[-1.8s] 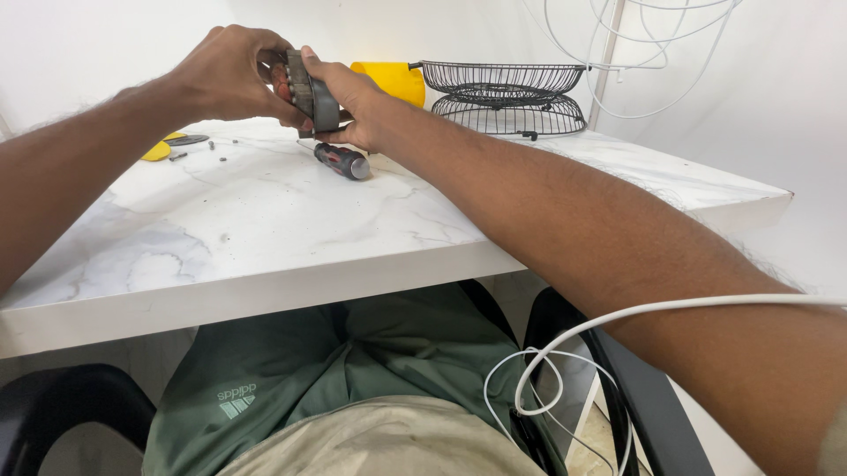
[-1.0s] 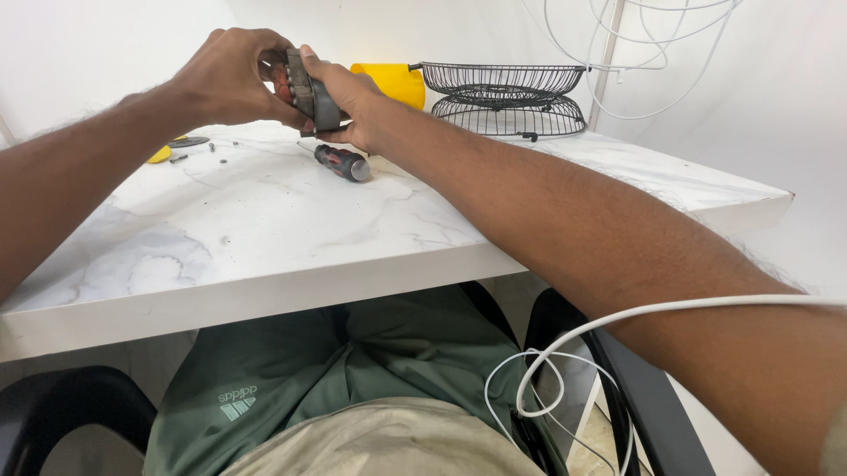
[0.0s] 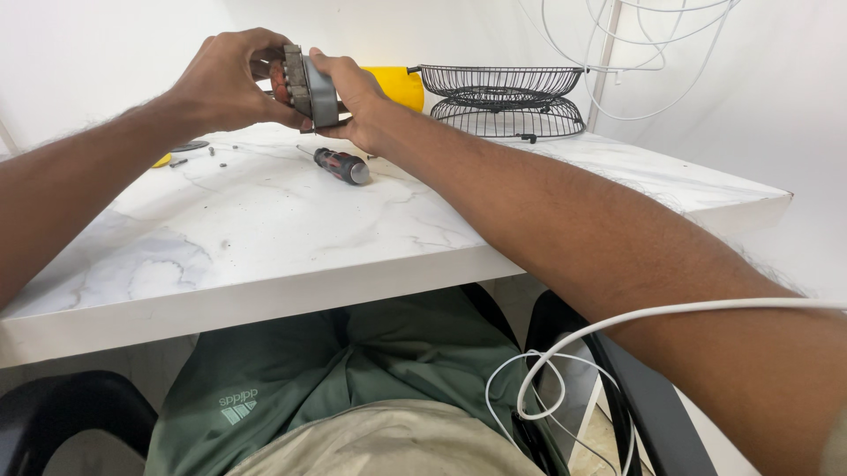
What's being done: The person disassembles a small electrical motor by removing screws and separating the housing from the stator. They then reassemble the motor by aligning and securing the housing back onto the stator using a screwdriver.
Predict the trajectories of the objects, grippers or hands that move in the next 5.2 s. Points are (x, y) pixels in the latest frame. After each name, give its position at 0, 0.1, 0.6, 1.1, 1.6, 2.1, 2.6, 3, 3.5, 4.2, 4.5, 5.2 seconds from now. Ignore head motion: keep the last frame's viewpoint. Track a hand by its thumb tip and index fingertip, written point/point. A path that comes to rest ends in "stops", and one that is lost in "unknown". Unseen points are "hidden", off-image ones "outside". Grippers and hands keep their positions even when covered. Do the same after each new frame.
small electric motor with grey housing, copper coils and shaft: (303, 89) (302, 85) (292, 85) (296, 87) (297, 86) (299, 88) (316, 105) (322, 108) (321, 103) (326, 98) stops
left hand: (301, 132)/(286, 52) (300, 131)/(283, 48) (296, 131)/(276, 51) (300, 134)/(278, 52) (297, 131)/(279, 49) (302, 135)/(273, 50) (302, 136)/(301, 71) (315, 136)/(309, 71) (282, 14)/(271, 37) (294, 69)/(311, 111) (293, 70)/(306, 123) (299, 65)/(305, 118)
right hand: (316, 52)/(313, 77) (311, 48)/(310, 74) (293, 53)/(322, 71) (296, 60)/(320, 69) (298, 59)/(321, 69) (299, 56)/(316, 77) (294, 68)/(303, 91) (318, 63)/(317, 87) (331, 59)/(318, 87) (347, 60)/(322, 85) (335, 51)/(316, 78) (339, 56)/(329, 87)

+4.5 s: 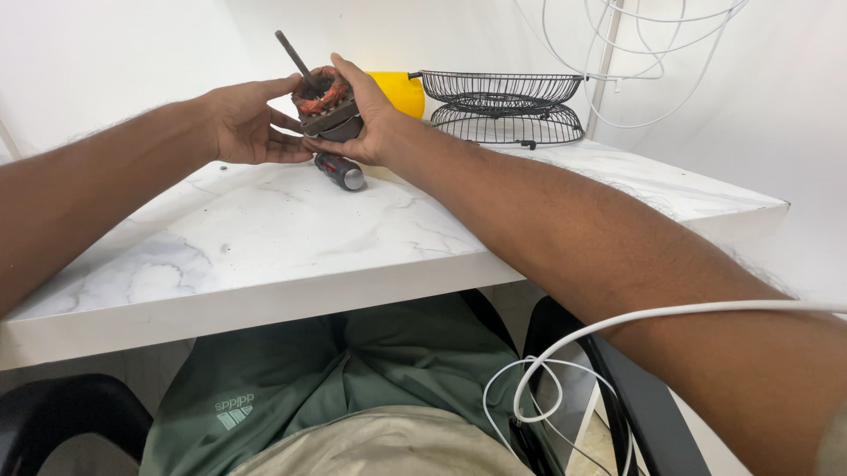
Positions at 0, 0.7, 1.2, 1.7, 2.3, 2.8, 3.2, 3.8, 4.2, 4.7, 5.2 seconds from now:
small electric motor with grey housing, copper coils and shaft: (327, 104) (331, 105) (325, 97) (333, 98) (324, 93) (334, 97) (349, 89) (327, 73) (308, 78) (320, 67) (378, 82)
left hand: (297, 77)/(309, 128) (303, 73)/(308, 124) (302, 67)/(303, 106) (320, 61)/(312, 70) (292, 44)/(284, 65) (309, 58)/(295, 34) (293, 73)/(289, 76) (302, 139)/(297, 137) (298, 144)/(290, 136) (286, 125)/(282, 117) (315, 95)/(299, 72)
right hand: (338, 59)/(319, 84) (342, 63)/(332, 94) (333, 57)/(324, 76) (335, 55)/(336, 78) (350, 59)/(331, 80) (339, 56)/(343, 88) (325, 72)/(358, 92) (312, 113)/(358, 27) (306, 126)/(326, 22) (305, 114)/(335, 41) (366, 49)/(386, 80)

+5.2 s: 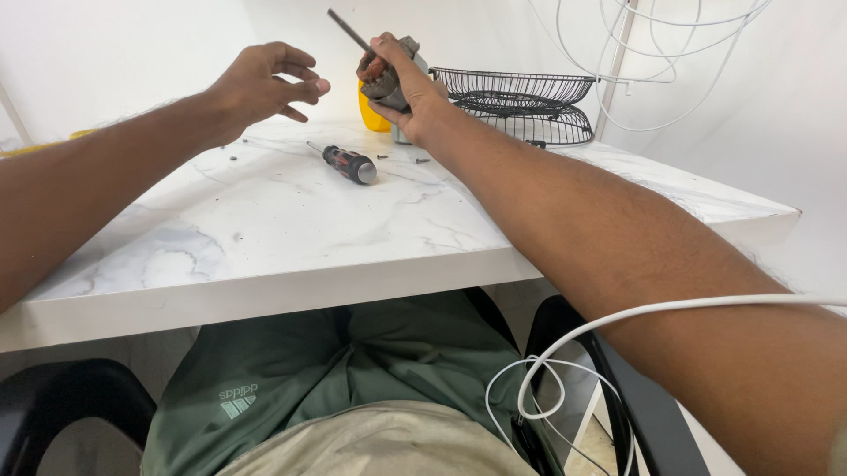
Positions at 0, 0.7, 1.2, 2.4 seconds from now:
small electric motor with grey housing, copper coils and shaft: (386, 77) (369, 94) (352, 108) (348, 106)
left hand: (324, 88)/(308, 65) (377, 88)/(348, 90) (365, 88)/(360, 111) (374, 100)/(350, 108)
right hand: (376, 43)/(395, 75) (361, 54)/(361, 83) (342, 67)/(346, 85) (338, 60)/(340, 86)

